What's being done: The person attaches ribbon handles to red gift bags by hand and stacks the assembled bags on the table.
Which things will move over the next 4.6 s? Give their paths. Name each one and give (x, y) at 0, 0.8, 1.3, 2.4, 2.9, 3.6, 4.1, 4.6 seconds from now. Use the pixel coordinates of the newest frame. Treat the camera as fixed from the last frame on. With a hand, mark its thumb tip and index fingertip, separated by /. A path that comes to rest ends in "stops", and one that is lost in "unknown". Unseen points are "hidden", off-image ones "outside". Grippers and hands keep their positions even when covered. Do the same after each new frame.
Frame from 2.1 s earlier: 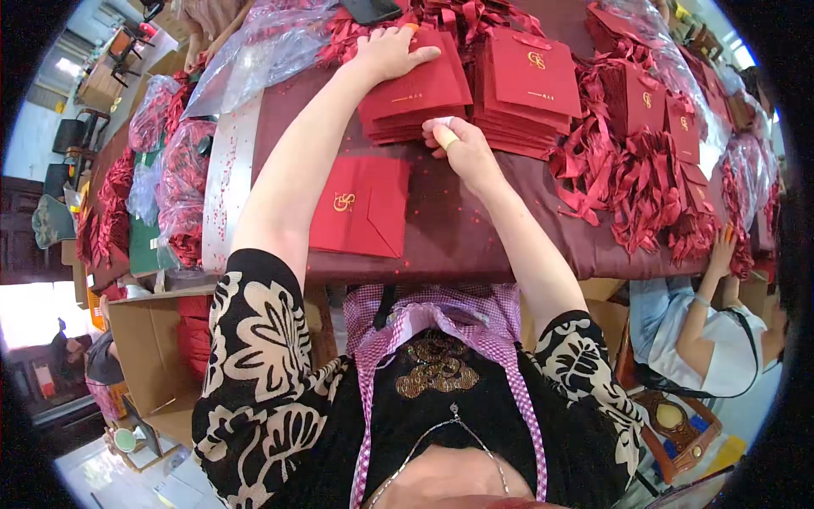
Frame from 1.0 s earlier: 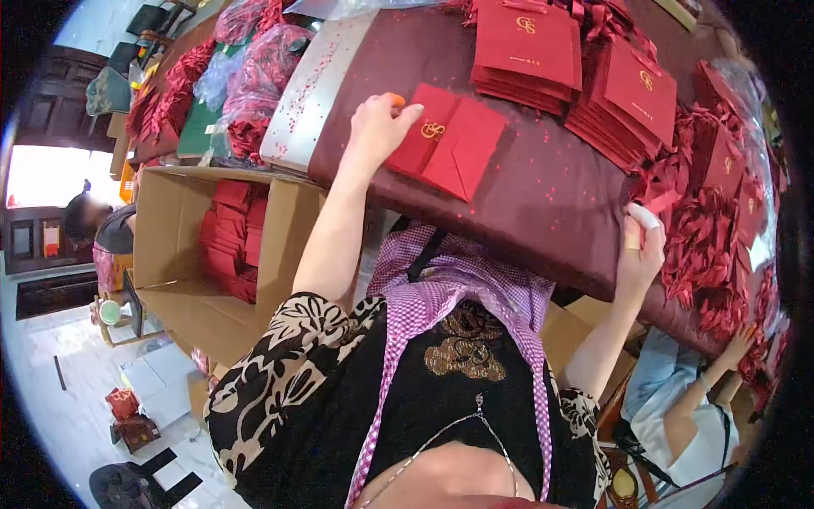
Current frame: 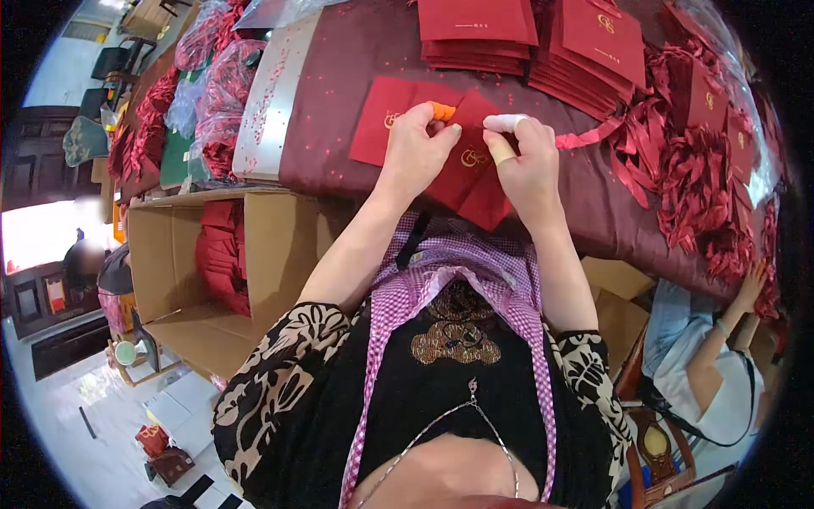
red gift bag with gold logo: (473, 160) (474, 165) (474, 171) (480, 169) (490, 189) (494, 184) (504, 188) (507, 185)
red satin ribbon: (582, 139) (581, 139) (580, 139) (583, 147) (583, 148) (596, 144) (597, 135) (489, 131)
left hand: (456, 127)/(451, 115) (457, 136)/(452, 126) (460, 137)/(459, 124) (466, 138)/(467, 125) (476, 148)/(481, 134) (484, 140)/(485, 128) (457, 114)/(459, 113) (469, 168)/(463, 151)
right hand: (491, 133)/(494, 127) (485, 136)/(491, 133) (482, 137)/(489, 135) (491, 134)/(494, 132) (498, 143)/(497, 136) (507, 142)/(508, 117) (517, 134)/(518, 127) (510, 128)/(510, 121)

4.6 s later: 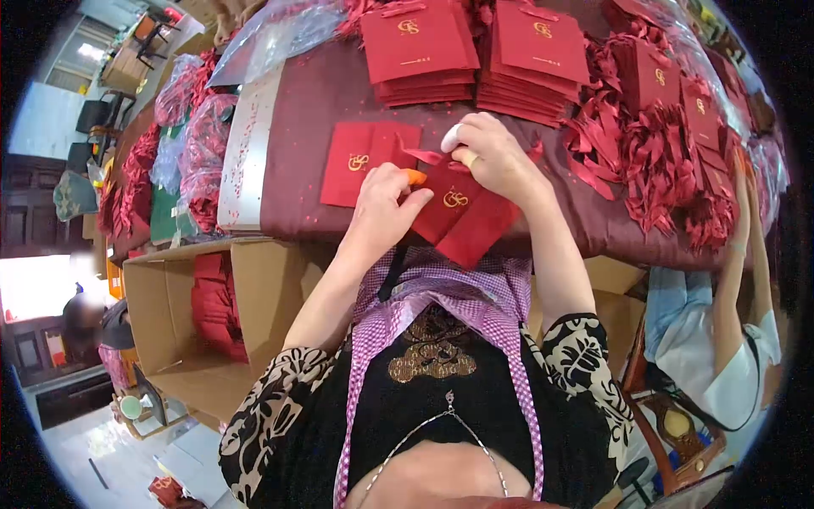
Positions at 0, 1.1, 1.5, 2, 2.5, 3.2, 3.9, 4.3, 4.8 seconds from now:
red gift bag with gold logo: (463, 206) (465, 190) (470, 187) (471, 186) (472, 186) (486, 169) stops
red satin ribbon: (439, 159) (478, 159) (465, 162) (464, 159) (467, 160) (475, 150) (472, 148) (466, 143) (450, 145)
left hand: (425, 196)/(419, 181) (415, 171)/(411, 167) (423, 193)/(434, 175) (422, 192)/(428, 174) (426, 196)/(432, 180) (434, 187)/(436, 175) (438, 189)/(443, 175) (437, 184)/(444, 171) (442, 190)/(453, 176)
right hand: (458, 152)/(456, 146) (535, 140)/(536, 124) (450, 198)/(449, 191) (450, 200)/(451, 191) (447, 200)/(448, 195) (452, 199)/(454, 190) (455, 201)/(458, 191) (457, 190)/(460, 175) (461, 193)/(465, 188)

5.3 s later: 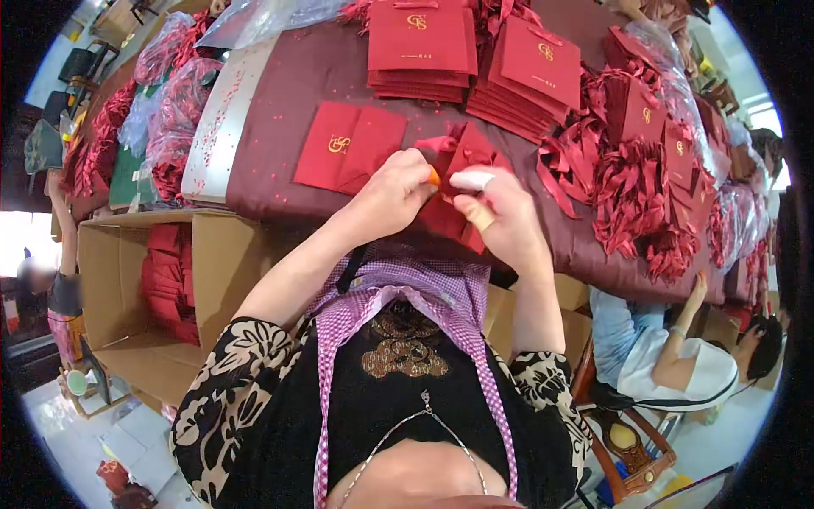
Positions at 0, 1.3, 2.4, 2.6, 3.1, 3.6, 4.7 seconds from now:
red gift bag with gold logo: (468, 188) (431, 223) (432, 181) (426, 178) (422, 178) (427, 190) (435, 196)
red satin ribbon: (441, 144) (428, 141) (378, 123) (371, 122) (368, 123) (386, 127) (396, 130)
red satin ribbon: hidden hidden (541, 173) (529, 166) stops
left hand: (428, 188)/(427, 182) (425, 182)/(435, 165) (402, 152)/(406, 145) (395, 148)/(398, 142) (392, 146)/(394, 140) (410, 158)/(412, 153) (420, 162)/(421, 155)
right hand: (461, 204)/(459, 181) (453, 171)/(444, 170) (527, 200)/(542, 189) (478, 195)/(495, 181) (485, 199)/(481, 192) (443, 170)/(448, 161) (443, 169)/(451, 166)

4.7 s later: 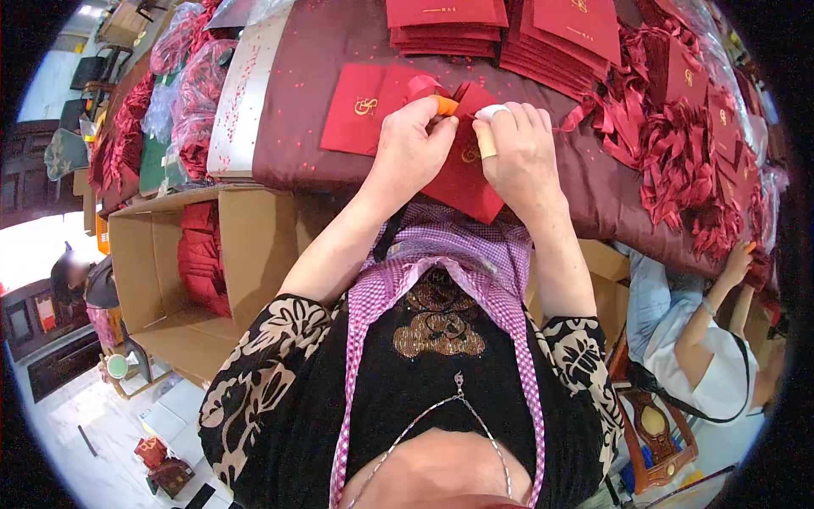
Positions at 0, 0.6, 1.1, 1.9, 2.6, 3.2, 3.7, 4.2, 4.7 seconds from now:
red gift bag with gold logo: (471, 155) (479, 162) (478, 166) (482, 164) (481, 181) (483, 162) (483, 154) (483, 136) (487, 126)
red satin ribbon: (424, 87) (423, 91) (422, 95) (431, 90) (474, 89) (454, 85) (456, 79) (436, 77) (429, 76)
red satin ribbon: (571, 120) (572, 117) (567, 114) (576, 114) (502, 141) (508, 142) (531, 132) (528, 110) (499, 97)
left hand: (453, 120)/(453, 112) (454, 124)/(459, 110) (455, 121)/(463, 108) (455, 124)/(459, 116) (401, 76)/(408, 74) (449, 139)/(432, 135) (451, 128)/(434, 127) (441, 128)/(444, 123) (443, 139)/(450, 121)
right hand: (478, 126)/(486, 122) (482, 118)/(487, 120) (476, 116)/(487, 120) (484, 134)/(492, 116) (512, 124)/(504, 119) (557, 114)/(551, 99) (585, 170)/(585, 158) (582, 176)/(582, 158) (495, 163)/(498, 154)

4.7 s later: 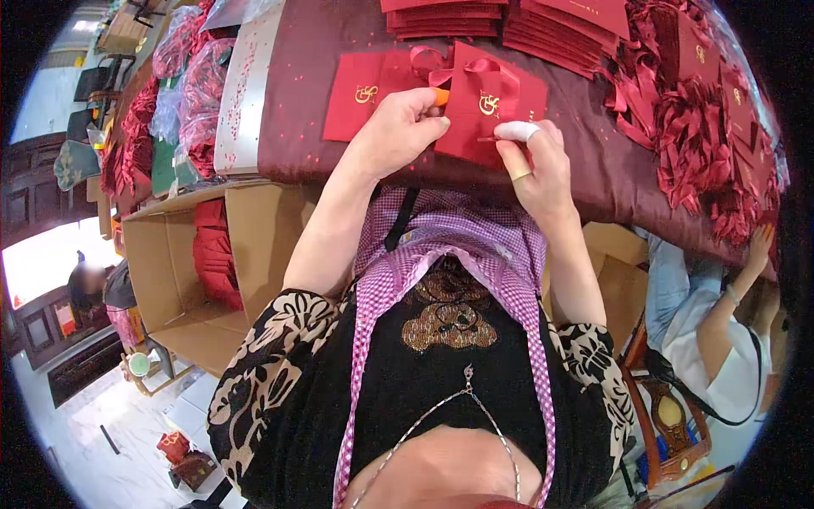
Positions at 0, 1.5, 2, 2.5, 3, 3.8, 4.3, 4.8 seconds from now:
red gift bag with gold logo: (491, 107) (499, 109) (503, 110) (500, 111) (503, 109) (496, 113) (500, 131) (494, 208)
red satin ribbon: (426, 59) (429, 62) (430, 64) (425, 67) (425, 64) (424, 69) (425, 74) (488, 99)
red satin ribbon: (501, 76) (502, 79) (504, 82) (505, 81) (504, 81) (501, 78) (509, 85) (504, 207)
left hand: (446, 123)/(453, 104) (457, 120)/(464, 109) (468, 121)/(469, 117) (463, 121)/(468, 114) (465, 132)/(474, 113) (467, 136)/(468, 125) (474, 140)/(470, 132) (475, 172)/(471, 166)
right hand: (501, 146)/(503, 137) (493, 136)/(502, 124) (479, 145)/(490, 131) (493, 130)/(503, 123) (487, 140)/(495, 137) (489, 137)/(496, 135) (501, 147)/(509, 128) (498, 186)/(511, 169)

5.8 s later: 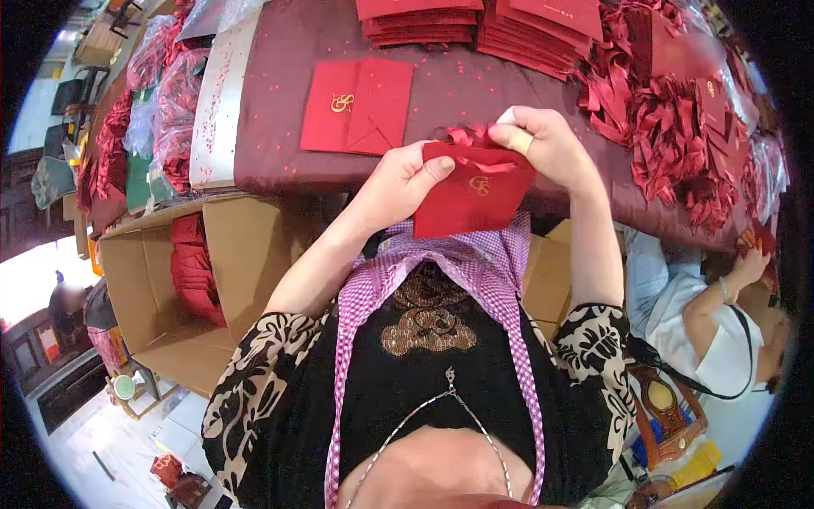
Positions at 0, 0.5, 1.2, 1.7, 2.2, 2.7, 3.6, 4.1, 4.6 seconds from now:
red gift bag with gold logo: (471, 191) (453, 167) outside outside outside stops
red gift bag with gold logo: (356, 106) (356, 106) (356, 106) (356, 106) (356, 106) (356, 106) (358, 107) (385, 109) (401, 124)
red satin ribbon: (463, 132) (473, 85) hidden hidden hidden hidden hidden hidden hidden
red satin ribbon: (486, 164) (439, 112) hidden hidden hidden hidden hidden hidden hidden
left hand: (451, 162)/(462, 154) (408, 126)/(424, 101) outside outside (402, 6)/outside (352, 3)/outside (330, 100)/(307, 90) (353, 90)/(345, 77) (373, 95)/(369, 80)
right hand: (493, 132)/(495, 135) (509, 171)/(518, 116) outside (441, 8)/outside (443, 5)/outside (590, 110)/(599, 101) (518, 86)/(523, 84) (424, 105)/(429, 97) (411, 91)/(417, 87)

